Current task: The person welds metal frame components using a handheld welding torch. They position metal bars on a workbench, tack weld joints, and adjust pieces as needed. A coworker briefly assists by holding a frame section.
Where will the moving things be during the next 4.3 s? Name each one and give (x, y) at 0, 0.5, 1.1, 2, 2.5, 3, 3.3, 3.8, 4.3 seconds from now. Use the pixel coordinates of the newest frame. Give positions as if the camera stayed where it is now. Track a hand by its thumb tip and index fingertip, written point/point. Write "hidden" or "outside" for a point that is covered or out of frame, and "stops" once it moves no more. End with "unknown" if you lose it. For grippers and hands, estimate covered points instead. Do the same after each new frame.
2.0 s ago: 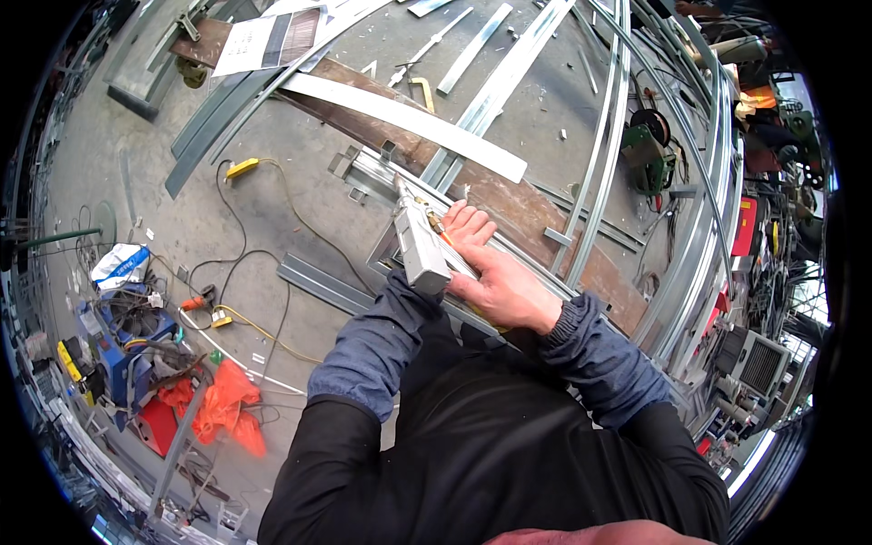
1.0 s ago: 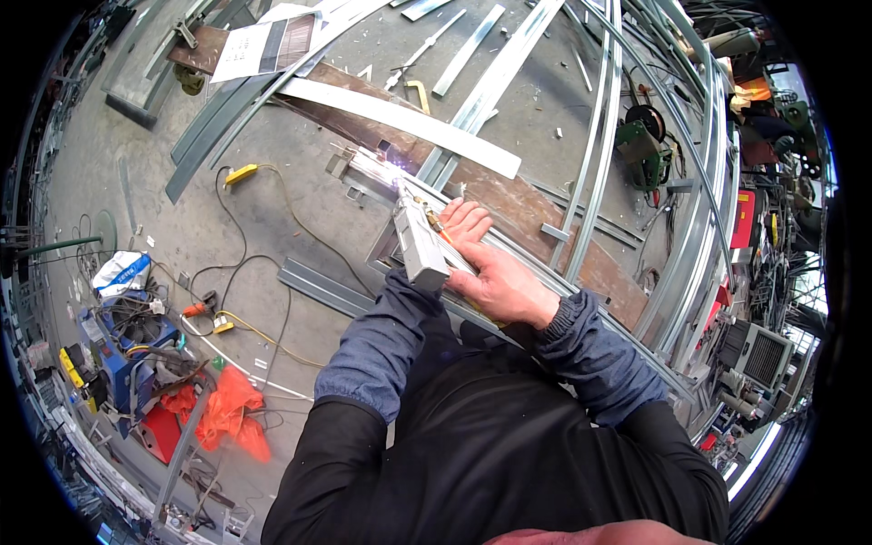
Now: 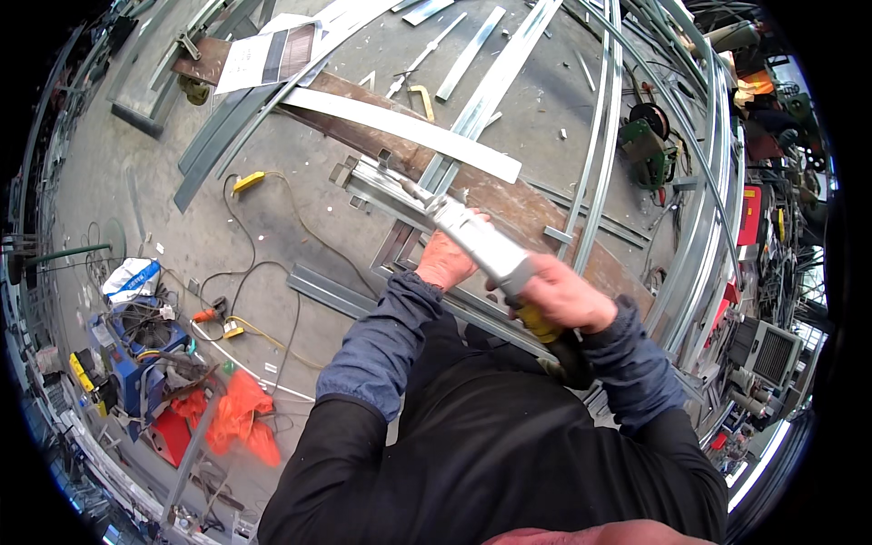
handheld welding torch with yellow grip: (493, 259) (502, 184) (487, 186) (487, 187) (488, 200) (642, 218) (706, 305) (677, 395) (673, 414)
long curved metal bar: (545, 283) (533, 275) (522, 275) (517, 278) (517, 284) (548, 286) (546, 282) (592, 311) (603, 321)
left hand: (483, 249)/(488, 226) (485, 264)/(486, 229) (483, 267)/(482, 233) (479, 268)/(480, 231) (473, 271)/(469, 242) (469, 252)/(472, 221) (468, 249)/(472, 217) (495, 266)/(513, 239) (510, 275)/(521, 251)
right hand: (505, 283)/(482, 269) (521, 179)/(491, 209) (504, 184)/(484, 215) (505, 185)/(483, 219) (500, 196)/(477, 221) (656, 243)/(614, 244) (696, 326)/(682, 321) (662, 412)/(668, 409) (672, 417)/(661, 413)

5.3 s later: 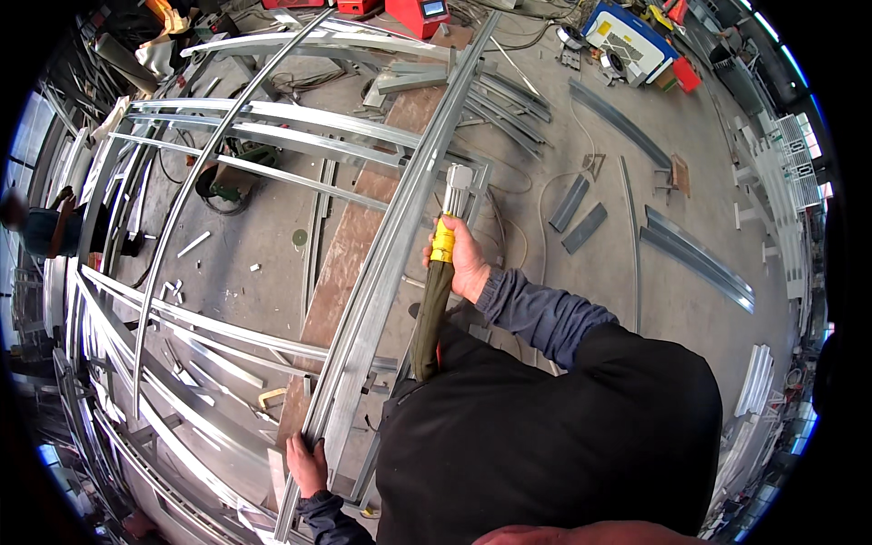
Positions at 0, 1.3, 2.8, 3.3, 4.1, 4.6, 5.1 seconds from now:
handheld welding torch with yellow grip: (452, 204) (447, 207) (497, 186) (439, 190) (423, 278) (410, 291) (410, 288)
long curved metal bar: (377, 272) (401, 237) (291, 186) (258, 208) stops
left hand: (320, 443)/(301, 432) (349, 463)/(330, 452) (240, 388)/(228, 385) (371, 369)/(349, 346) (405, 420)/(385, 394) (412, 367)/(397, 361) (408, 363)/(393, 352)
right hand: (445, 217)/(434, 225) (434, 222)/(424, 222) (477, 208)/(473, 205) (425, 204)/(423, 204) (418, 296)/(409, 308) (401, 349)/(401, 317) (467, 340)/(465, 323)

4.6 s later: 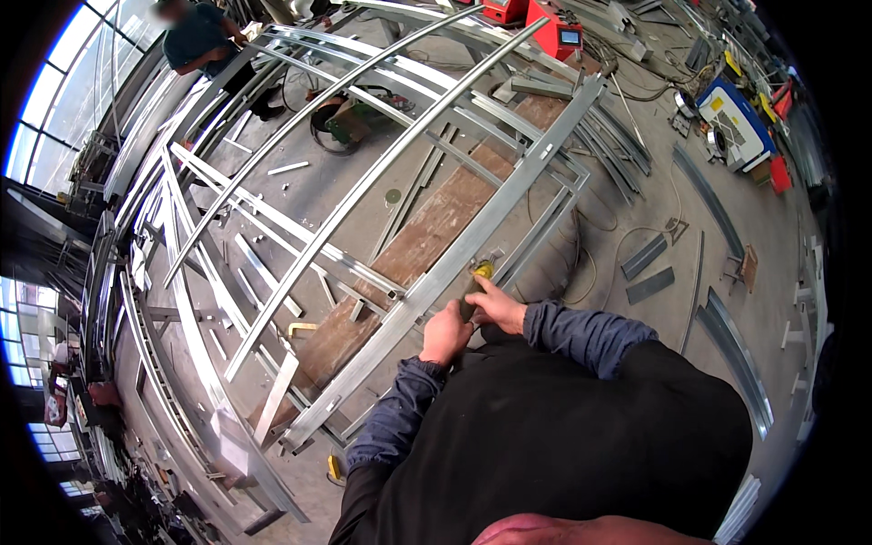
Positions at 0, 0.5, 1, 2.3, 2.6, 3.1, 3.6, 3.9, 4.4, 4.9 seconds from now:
handheld welding torch with yellow grip: (484, 268) (483, 268) (448, 299) hidden hidden hidden (434, 310) stops
left hand: (468, 321)/(457, 311) (465, 318)/(455, 304) (448, 327)/(447, 307) (593, 158)/(590, 134) (624, 136)/(627, 153) (653, 165)/(646, 169) (666, 197)/(662, 199) (663, 194)/(661, 195) (664, 199)/(663, 199) (666, 201)/(664, 201)
right hand: (466, 299)/(473, 277) (524, 320)/(526, 307) (567, 326)/(569, 317) (623, 268)/(621, 272) (640, 268)/(634, 275) (642, 211)/(643, 218) (614, 196)/(620, 194) (611, 205)/(626, 197) (612, 206)/(616, 201) (621, 192)/(622, 192)

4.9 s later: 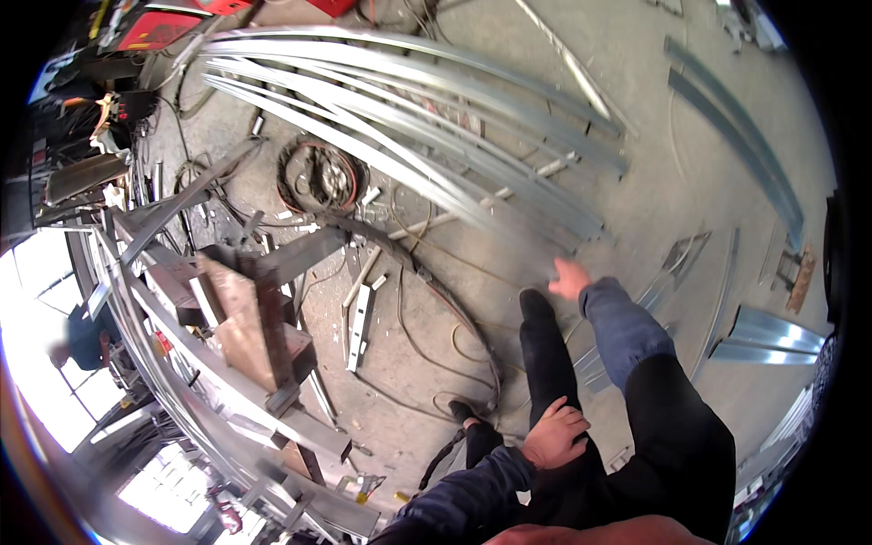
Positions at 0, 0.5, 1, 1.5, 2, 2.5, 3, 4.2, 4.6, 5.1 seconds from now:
long curved metal bar: (381, 161) (311, 343) hidden hidden hidden hidden (210, 444) (320, 503) (301, 480) (312, 469)
long curved metal bar: (386, 155) (239, 501) hidden hidden hidden hidden outside outside outside outside
left hand: (582, 442)/(586, 425) (578, 467)/(614, 452) unknown
right hand: (550, 285)/(557, 268) (620, 484)/(642, 449) unknown

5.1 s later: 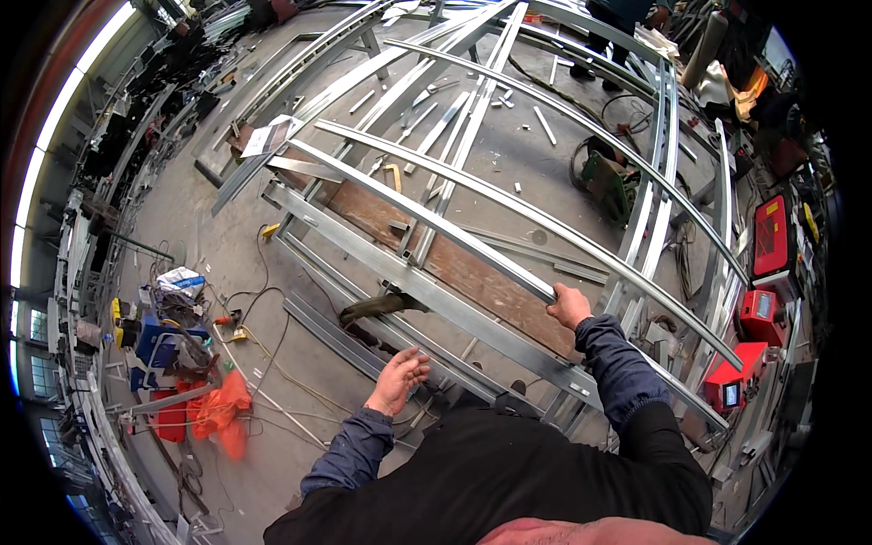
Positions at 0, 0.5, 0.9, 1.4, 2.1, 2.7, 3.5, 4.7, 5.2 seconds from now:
long curved metal bar: (477, 249) (465, 243) (469, 247) (477, 279) (488, 330) (488, 331) (511, 347) (591, 394) (591, 394)
long curved metal bar: (478, 245) (466, 240) (470, 242) (516, 281) stops
left hand: (416, 359)/(420, 347) (429, 382)/(430, 371) (433, 383)/(433, 370) (431, 334)/(422, 312) (459, 318)/(459, 310) (449, 321)/(449, 314) (432, 314)/(436, 309) (487, 355)/(496, 346) (489, 353)/(493, 345)
right hand: (550, 307)/(557, 298) (546, 306)/(548, 278) (548, 300)/(547, 285) (563, 346)/(566, 345) (552, 377)/(560, 377) (540, 378)/(543, 374) (521, 374)/(524, 373) (667, 437)/(671, 431) (664, 438)/(664, 435)

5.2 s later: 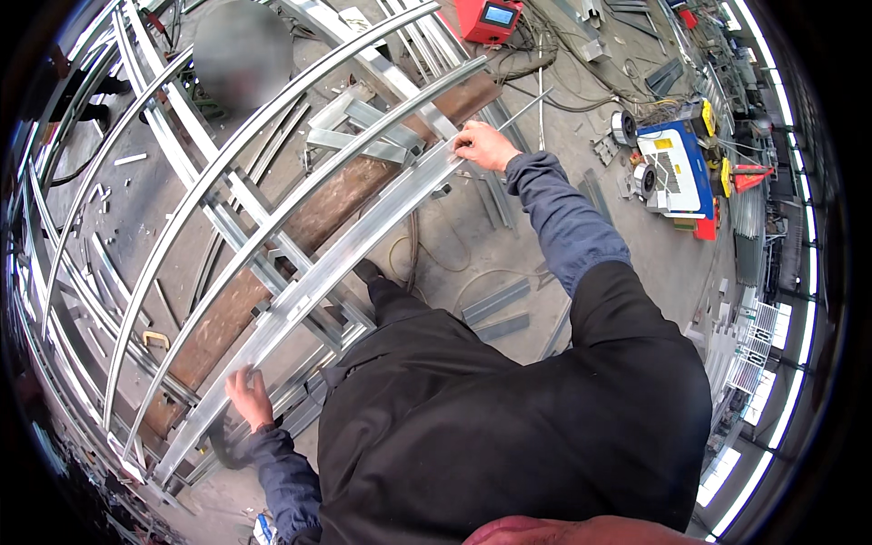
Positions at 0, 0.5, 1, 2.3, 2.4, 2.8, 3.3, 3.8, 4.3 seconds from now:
long curved metal bar: (327, 270) (321, 283) (263, 344) (257, 343) (258, 342) (264, 341) (287, 309) (311, 287) (307, 289)
long curved metal bar: (272, 222) (273, 232) (236, 271) (245, 256) stops
left hand: (257, 375)/(250, 368) (261, 373)/(252, 367) (271, 368)/(257, 361) (230, 378)/(215, 373) (235, 378)/(219, 372) (242, 376)/(228, 371) (245, 382)/(233, 376) stops
right hand: (459, 153)/(457, 148) (439, 114)/(437, 111) (289, 218)/(286, 205) (364, 230)/(360, 216) (366, 231)/(361, 218) (368, 236)/(362, 222) (366, 256)/(354, 242) stops

